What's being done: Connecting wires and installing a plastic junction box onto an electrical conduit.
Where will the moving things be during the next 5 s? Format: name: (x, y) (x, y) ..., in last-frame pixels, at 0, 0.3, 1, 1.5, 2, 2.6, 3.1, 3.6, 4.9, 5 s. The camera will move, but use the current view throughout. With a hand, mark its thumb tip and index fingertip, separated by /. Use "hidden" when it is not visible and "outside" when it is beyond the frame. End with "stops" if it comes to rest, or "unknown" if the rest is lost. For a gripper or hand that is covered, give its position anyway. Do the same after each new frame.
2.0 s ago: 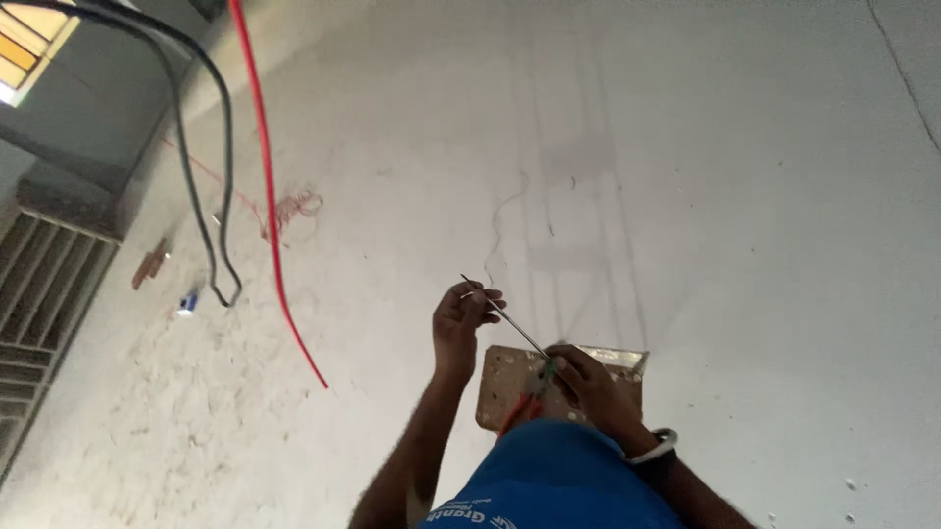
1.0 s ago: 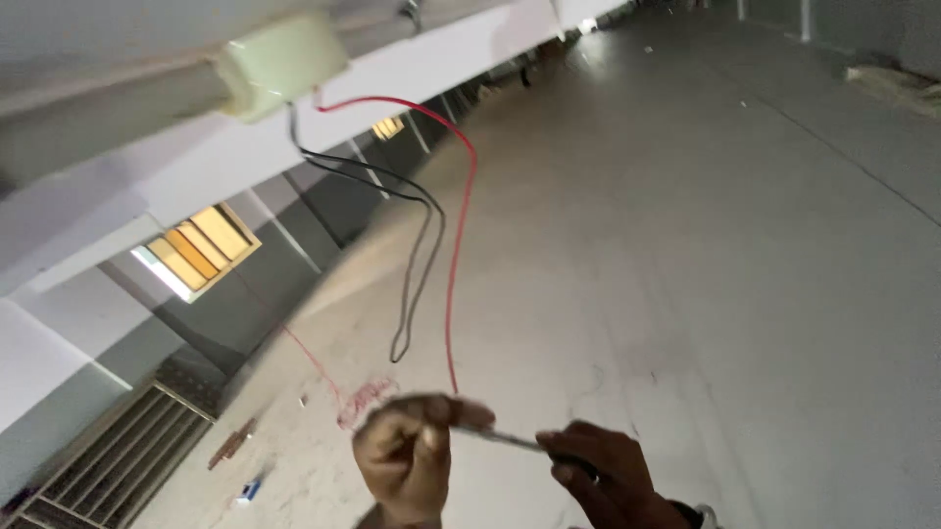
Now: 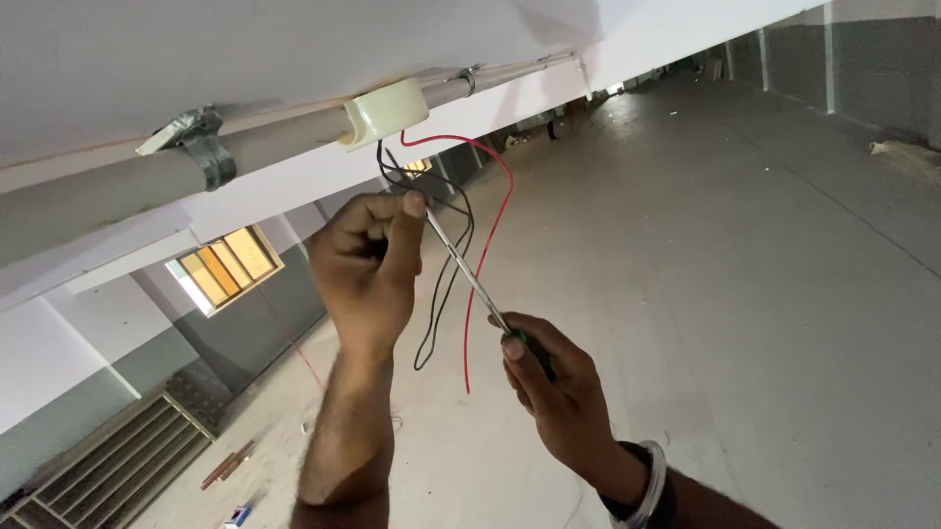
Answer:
green-handled screwdriver: (487, 300) (479, 281) (461, 267) (459, 260) (446, 265) (410, 257) (373, 275) (350, 284) (331, 271) (331, 271)
round cream plastic junction box: (385, 112) (385, 112) (385, 112) (385, 112) (385, 112) (385, 112) (385, 112) (385, 112) (254, 179) (257, 178)
left hand: (415, 202)/(420, 219) (416, 185)/(421, 210) (398, 158)/(404, 188) (387, 154)/(371, 162) (371, 156)/(319, 129) (333, 201)/(320, 186) (368, 335)/(362, 316) (375, 344)/(355, 334) (352, 321)/(340, 305) (353, 322)/(340, 306)
right hand: (512, 343)/(492, 325) (505, 327)/(484, 311) (479, 311)/(461, 286) (477, 304)/(458, 277) (464, 310)/(446, 274) (436, 301)/(418, 276) (376, 313)/(390, 287) (358, 259)/(371, 247) (285, 197)/(241, 125) (286, 198)/(246, 128)

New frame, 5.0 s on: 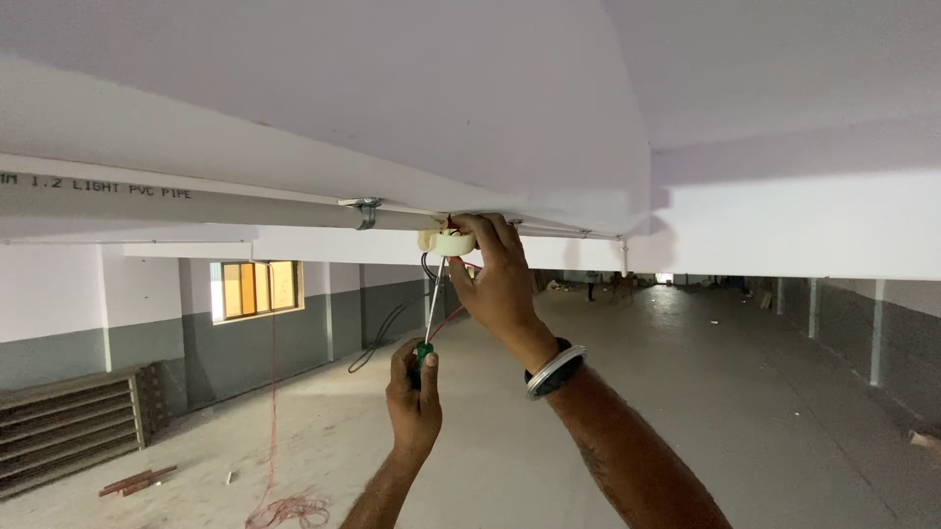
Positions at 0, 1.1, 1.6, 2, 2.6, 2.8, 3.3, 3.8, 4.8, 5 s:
left hand: (431, 358)/(423, 343) (436, 369)/(438, 362) (434, 368)/(435, 362) (434, 369)/(433, 363) (434, 373)/(433, 366) (439, 368)/(439, 360) (437, 366)/(441, 361) (432, 366)/(435, 364) (433, 358)/(435, 354) (432, 357)/(435, 354)

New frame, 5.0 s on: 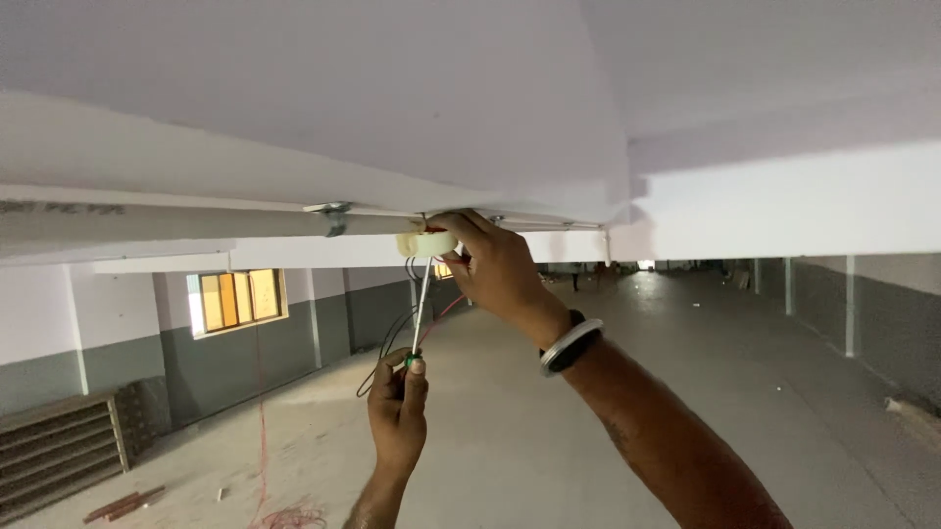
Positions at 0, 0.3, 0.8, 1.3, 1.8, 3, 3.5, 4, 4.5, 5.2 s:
green-handled screwdriver: (419, 320) (419, 322) (416, 330) (415, 331) (397, 331) (396, 332) (395, 328) (401, 329) (420, 327) (444, 322)
round cream plastic junction box: (428, 242) (435, 241) (446, 244) (461, 245) (449, 245) (459, 242) (456, 239) (449, 238) (440, 239) (436, 239)
left hand: (417, 363)/(421, 359) (416, 361)/(421, 357) (410, 369)/(416, 366) (404, 370)/(408, 370) (388, 370)/(394, 373) (383, 361)/(392, 365) (382, 360)/(391, 364) (390, 358)/(397, 361) (414, 358)/(421, 352) (443, 350)/(450, 357)
right hand: (438, 259)/(428, 223) (441, 256)/(433, 223) (436, 260)/(431, 228) (432, 252)/(434, 225) (419, 270)/(419, 234) (428, 264)/(430, 233) (433, 261)/(438, 225) (417, 260)/(427, 224) (412, 274)/(438, 226) (443, 392)/(463, 359)

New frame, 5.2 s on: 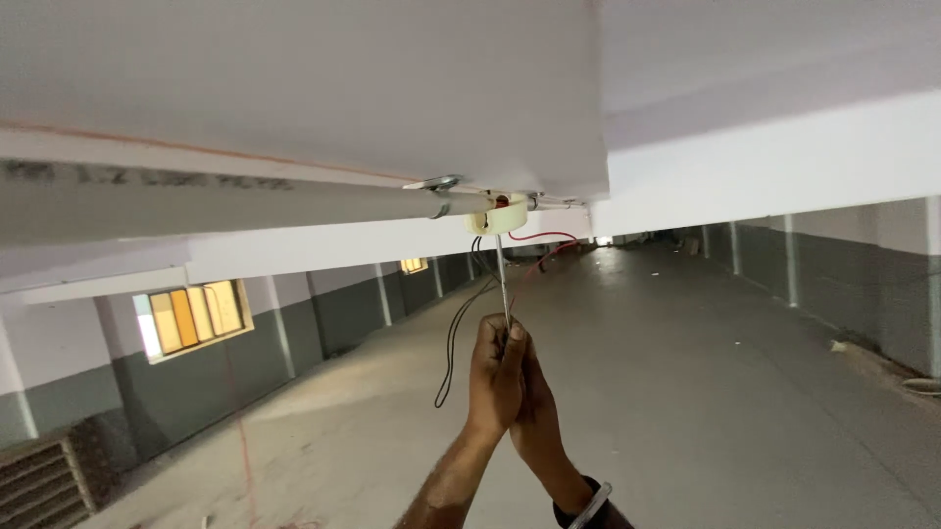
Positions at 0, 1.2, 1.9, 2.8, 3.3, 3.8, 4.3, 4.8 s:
green-handled screwdriver: (506, 304) (536, 315) (534, 323) (545, 323) (548, 322) (550, 324) (548, 315) (542, 326)
round cream plastic junction box: (497, 215) (515, 216) (541, 218) (535, 219) (534, 220) (533, 217) (528, 220) (520, 219)
left hand: (518, 332)/(523, 338) (526, 217)/(510, 232) (558, 214)/(540, 225) (547, 219)/(528, 229) (548, 218)/(530, 230) (549, 219)/(524, 226) (545, 219)/(517, 230) (540, 219)/(509, 229)
right hand: (509, 378)/(523, 342) (548, 357)/(545, 327) (558, 356)/(535, 330) (563, 346)/(539, 328) (564, 345)/(541, 330) (567, 344)/(540, 333) (562, 345)/(541, 326) (565, 336)/(536, 332)

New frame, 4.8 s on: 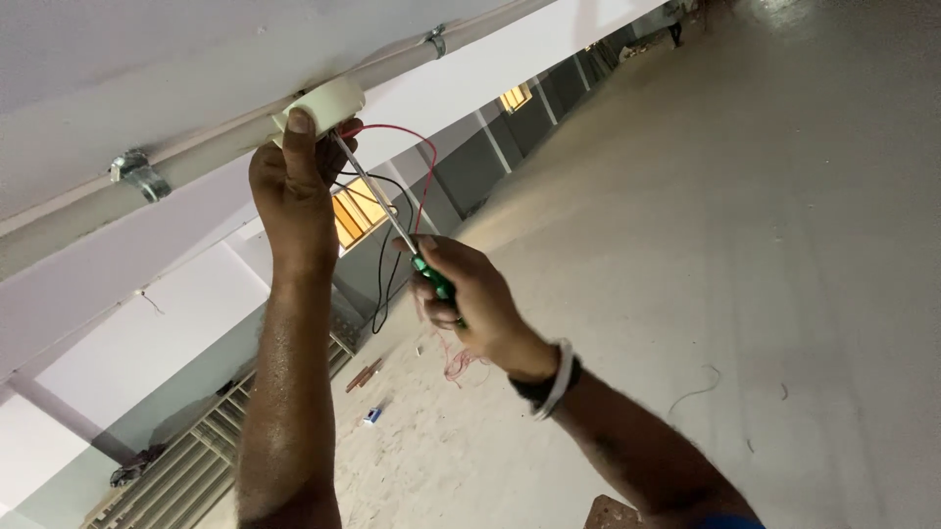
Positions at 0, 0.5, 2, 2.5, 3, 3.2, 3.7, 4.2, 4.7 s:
green-handled screwdriver: (403, 235) (405, 234) (409, 225) (412, 226) (411, 222) (412, 217) stops
round cream plastic junction box: (324, 107) (322, 109) (328, 109) (331, 108) (326, 109) (327, 106) (337, 91) (327, 98) (327, 98)
left hand: (297, 115)/(326, 123) (293, 118)/(332, 125) (305, 119)/(339, 122) (308, 113)/(313, 106) (305, 117)/(290, 111) (312, 127)/(293, 114) (319, 121)/(301, 131) (347, 119)/(288, 112) (354, 113)/(312, 116)
right hand: (430, 240)/(406, 240) (429, 249)/(405, 250) (429, 237)/(409, 229) (438, 231)/(408, 237) (434, 230)/(410, 237) (430, 226)/(420, 216) (426, 237)/(418, 221) stops

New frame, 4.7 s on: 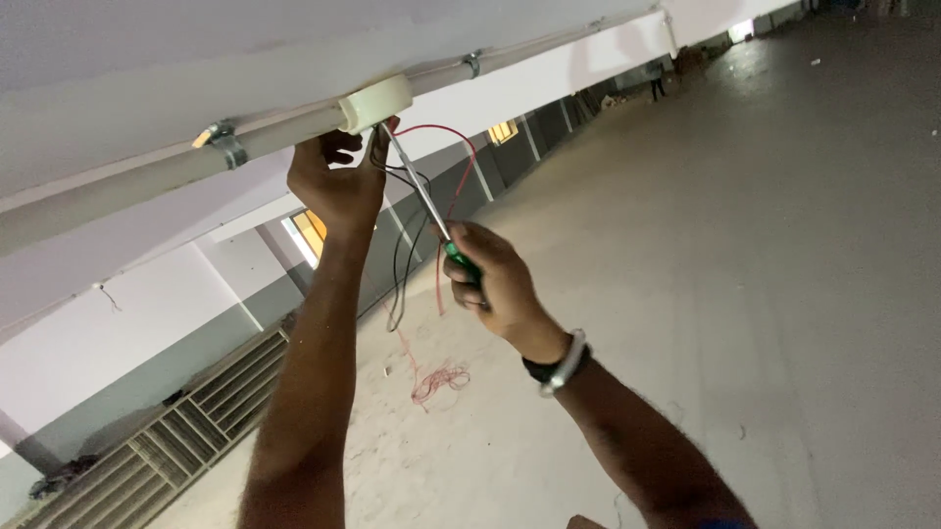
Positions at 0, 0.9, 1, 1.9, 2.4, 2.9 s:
green-handled screwdriver: (435, 217) (434, 210) (435, 207) (433, 202) (432, 197) (434, 220)
left hand: (387, 118)/(347, 117) (381, 124)/(339, 122) (379, 121)/(338, 119) (374, 125)/(331, 114) (356, 130)/(327, 122) (336, 152)/(320, 148)

